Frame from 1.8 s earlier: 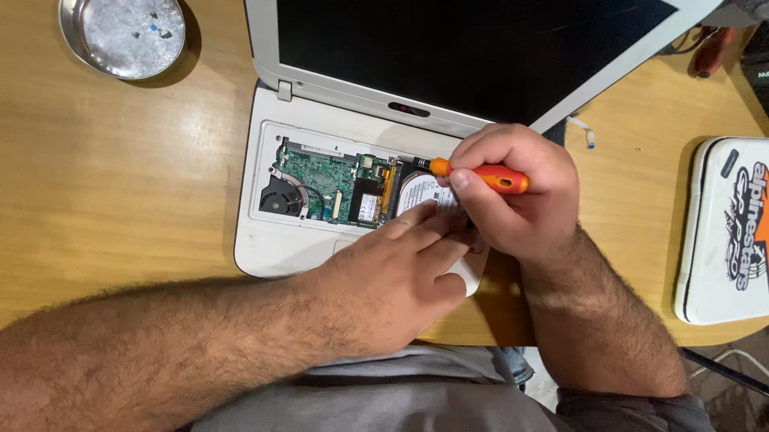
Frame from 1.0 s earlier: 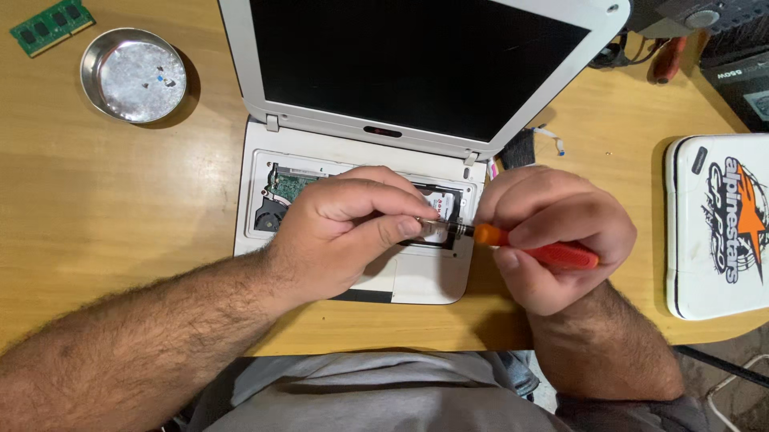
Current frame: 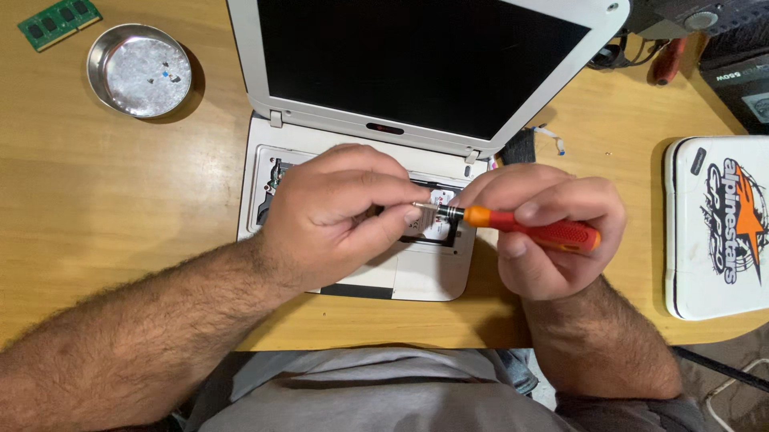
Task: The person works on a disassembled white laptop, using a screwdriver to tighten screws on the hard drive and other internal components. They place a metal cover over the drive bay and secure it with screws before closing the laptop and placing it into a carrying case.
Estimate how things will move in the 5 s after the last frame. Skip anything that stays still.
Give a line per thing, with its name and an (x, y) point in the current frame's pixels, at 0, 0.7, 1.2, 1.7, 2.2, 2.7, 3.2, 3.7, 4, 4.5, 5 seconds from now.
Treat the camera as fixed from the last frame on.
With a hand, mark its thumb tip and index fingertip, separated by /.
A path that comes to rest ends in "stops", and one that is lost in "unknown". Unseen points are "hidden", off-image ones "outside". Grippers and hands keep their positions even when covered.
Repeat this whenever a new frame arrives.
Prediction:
red and orange screwdriver: (514, 224) (440, 187) (430, 188) (419, 186) (373, 186) (372, 190) (363, 184) (373, 173) (379, 175) (388, 179) (398, 177)
left hand: (420, 204)/(427, 196) (402, 320)/(421, 251) (401, 262)/(398, 251) (397, 257)/(390, 261) (401, 267)/(395, 268) (407, 271)/(400, 271) (400, 268)/(394, 277) stops
right hand: (517, 238)/(532, 216) (423, 190)/(434, 177) (413, 188)/(425, 176) (397, 187)/(407, 176) (406, 192)/(372, 160) (395, 212)/(375, 163) (389, 190)/(367, 153) (378, 169)/(371, 156) (376, 178)/(381, 170) (372, 176)/(380, 175) (368, 185)/(391, 168)

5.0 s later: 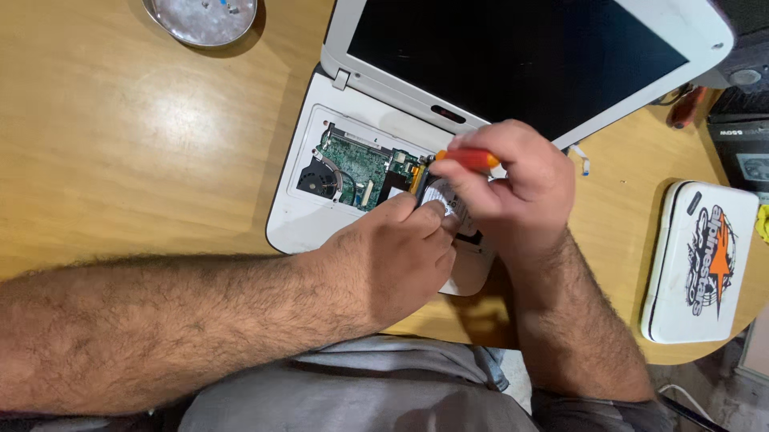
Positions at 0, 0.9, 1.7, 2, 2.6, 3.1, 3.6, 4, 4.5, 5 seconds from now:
red and orange screwdriver: (464, 160) (447, 150) (467, 154) (479, 161) (496, 198) (518, 207) (542, 216) (561, 224) (636, 244) (593, 243)
left hand: (431, 254)/(424, 263) (303, 137)/(299, 126) (314, 141)/(289, 129) (319, 144)/(302, 130) outside (200, 6)/outside outside (421, 179)/(414, 170) (477, 187)/(472, 152) (473, 197)/(462, 160)
right hand: (429, 162)/(458, 149) (455, 147)/(447, 137) (455, 147)/(467, 127) (472, 155)/(486, 139) (506, 199)/(512, 180) (471, 204)/(476, 193) (466, 208)/(471, 196) (539, 218)/(568, 204) (621, 265)/(679, 250) (591, 266)/(635, 265)

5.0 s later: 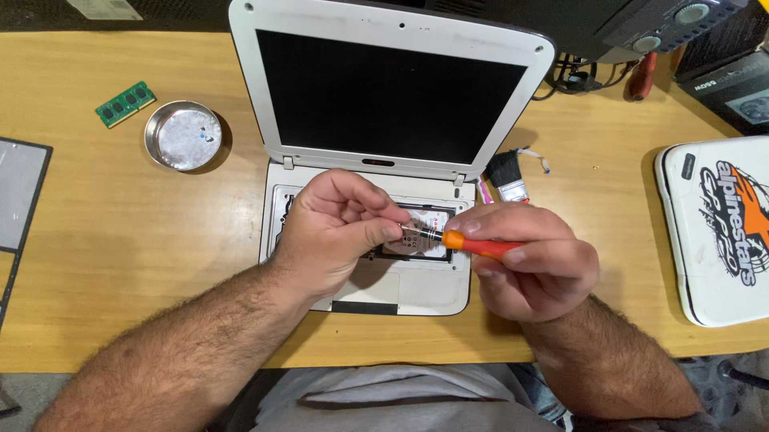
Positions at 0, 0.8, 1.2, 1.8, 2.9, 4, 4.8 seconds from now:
red and orange screwdriver: (478, 246) (480, 249) (502, 242) (403, 245) (371, 248) (364, 240) (365, 259)
left hand: (399, 230)/(379, 204) (413, 241)/(391, 219) (404, 239)/(392, 189) (303, 150)/(295, 159) (305, 162)/(299, 170) (331, 197)/(325, 198) (170, 135)/(179, 126)
right hand: (486, 265)/(514, 256) (481, 268)/(519, 261) (495, 256)/(564, 238) (403, 258)/(406, 227) (383, 258)/(369, 230) (376, 255)/(374, 231) (367, 276)/(384, 268)

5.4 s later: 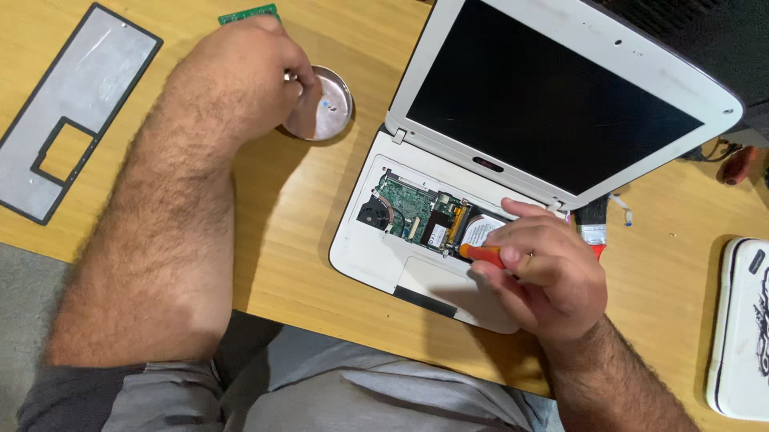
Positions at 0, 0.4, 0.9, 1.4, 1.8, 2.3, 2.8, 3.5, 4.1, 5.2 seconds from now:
red and orange screwdriver: (483, 253) (474, 259) (476, 257) (488, 252) (486, 251) (487, 246) (481, 248) (487, 244) (480, 248) (531, 260)
left hand: (290, 88)/(308, 88) (275, 81)/(290, 73) (305, 91)/(314, 81) (302, 52)/(305, 45) (332, 66)/(326, 68) (346, 85)/(349, 89) (369, 105)/(367, 102) (373, 124)/(371, 118) (374, 119)/(383, 120) (408, 152)/(403, 140)
right hand: (478, 265)/(510, 265) (489, 273)/(497, 278) (485, 271)/(496, 274) (475, 267)/(519, 274) (468, 271)/(511, 267) (499, 263)/(493, 243) (463, 266)/(507, 273) (478, 273)/(512, 259) (462, 256)/(508, 264) (534, 278)/(571, 263)

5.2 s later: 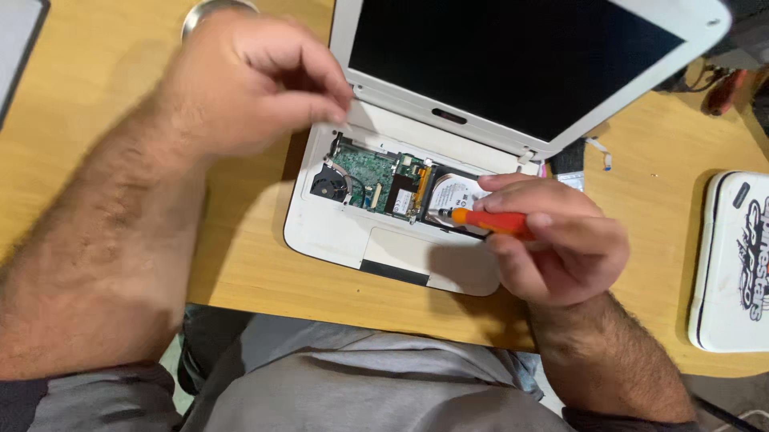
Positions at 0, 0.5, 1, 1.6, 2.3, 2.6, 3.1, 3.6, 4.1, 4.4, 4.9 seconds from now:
red and orange screwdriver: (495, 222) (605, 295) (583, 293) (606, 307) (647, 243) (584, 206) (568, 201) (563, 197) (565, 200) (566, 199) (571, 194)
tiny screw: hidden (466, 233) (463, 242) (483, 254) (559, 214) (536, 195) (522, 192) hidden hidden hidden hidden
left hand: (353, 112)/(343, 98) (462, 243)/(451, 215) (459, 254)/(444, 222) (465, 263)/(451, 239) (446, 294)/(485, 242) (424, 300)/(469, 234) (423, 296)/(463, 235) stops
right hand: (501, 241)/(538, 222) (607, 334)/(696, 338) (565, 280)/(677, 332) (593, 358)/(701, 341) (644, 283)/(721, 255) (568, 213)/(617, 205) (554, 211)/(600, 200) (546, 221)/(591, 186) (569, 208)/(585, 204) (566, 201)/(589, 199) (569, 199)/(594, 192)

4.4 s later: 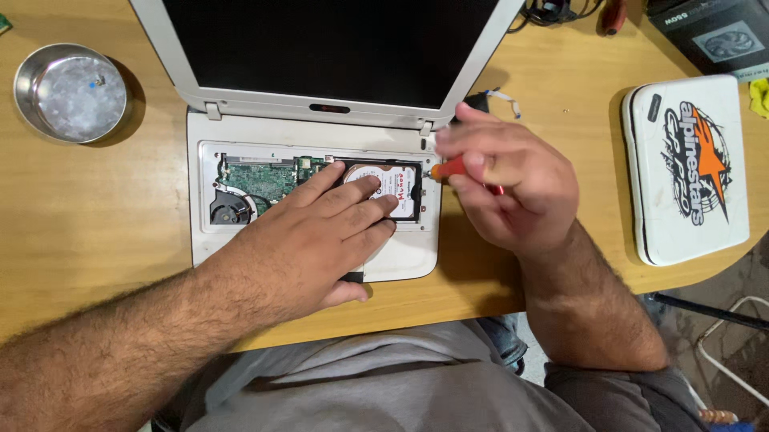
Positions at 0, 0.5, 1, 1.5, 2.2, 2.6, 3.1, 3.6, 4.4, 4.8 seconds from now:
red and orange screwdriver: (454, 168) (459, 161) (465, 158) (447, 164) (456, 166) (453, 163) (454, 162) (462, 159) (350, 209) (349, 202)
left hand: (363, 297)/(391, 224) (361, 297)/(389, 225) (362, 284)/(382, 219) (323, 217)/(319, 175) (322, 217)/(323, 179) (323, 218)/(324, 181) (321, 217)/(319, 182) (321, 215)/(317, 177) (296, 216)/(310, 214) (288, 208)/(299, 216)
right hand: (459, 169)/(470, 164) (459, 167)/(478, 154) (436, 159)/(483, 165) (449, 162)/(459, 170) (443, 166)/(475, 179) (445, 159)/(466, 161) (438, 168)/(459, 160) (443, 164)/(482, 154) (355, 219)/(354, 195) (352, 209)/(353, 191)

